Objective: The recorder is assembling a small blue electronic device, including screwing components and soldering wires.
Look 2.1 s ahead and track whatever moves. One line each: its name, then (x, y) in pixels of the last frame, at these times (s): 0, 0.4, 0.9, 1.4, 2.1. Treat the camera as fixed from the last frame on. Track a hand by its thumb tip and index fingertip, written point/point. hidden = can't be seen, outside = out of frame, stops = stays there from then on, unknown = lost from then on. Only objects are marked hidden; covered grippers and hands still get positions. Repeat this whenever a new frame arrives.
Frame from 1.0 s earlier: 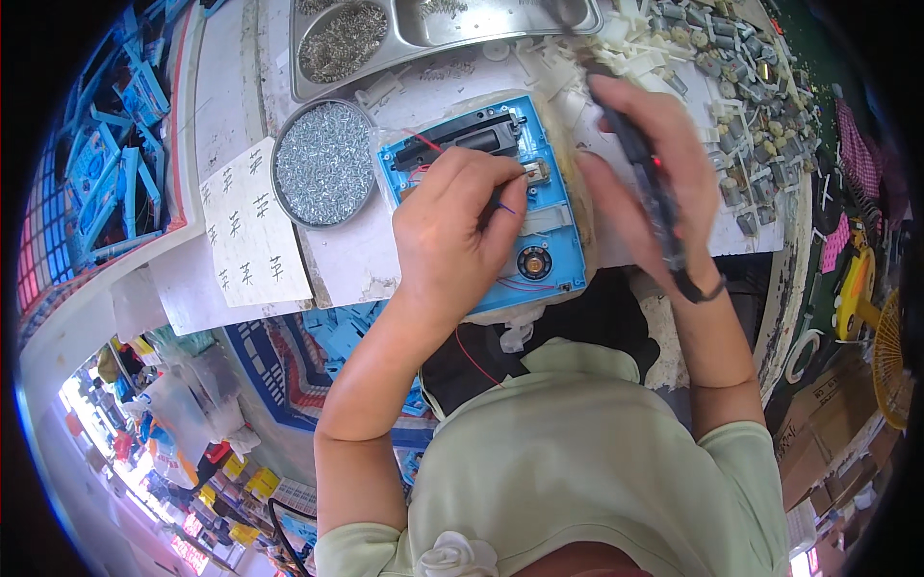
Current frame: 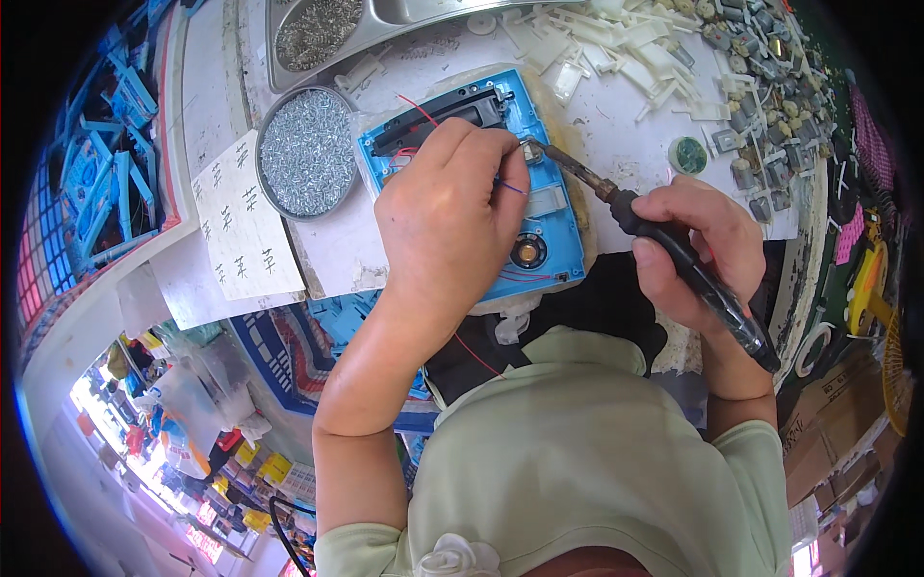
left hand: (506, 154)/(507, 148) (506, 156)/(507, 149) (512, 160)/(507, 153) (513, 162)/(509, 150) (507, 181)/(514, 157)

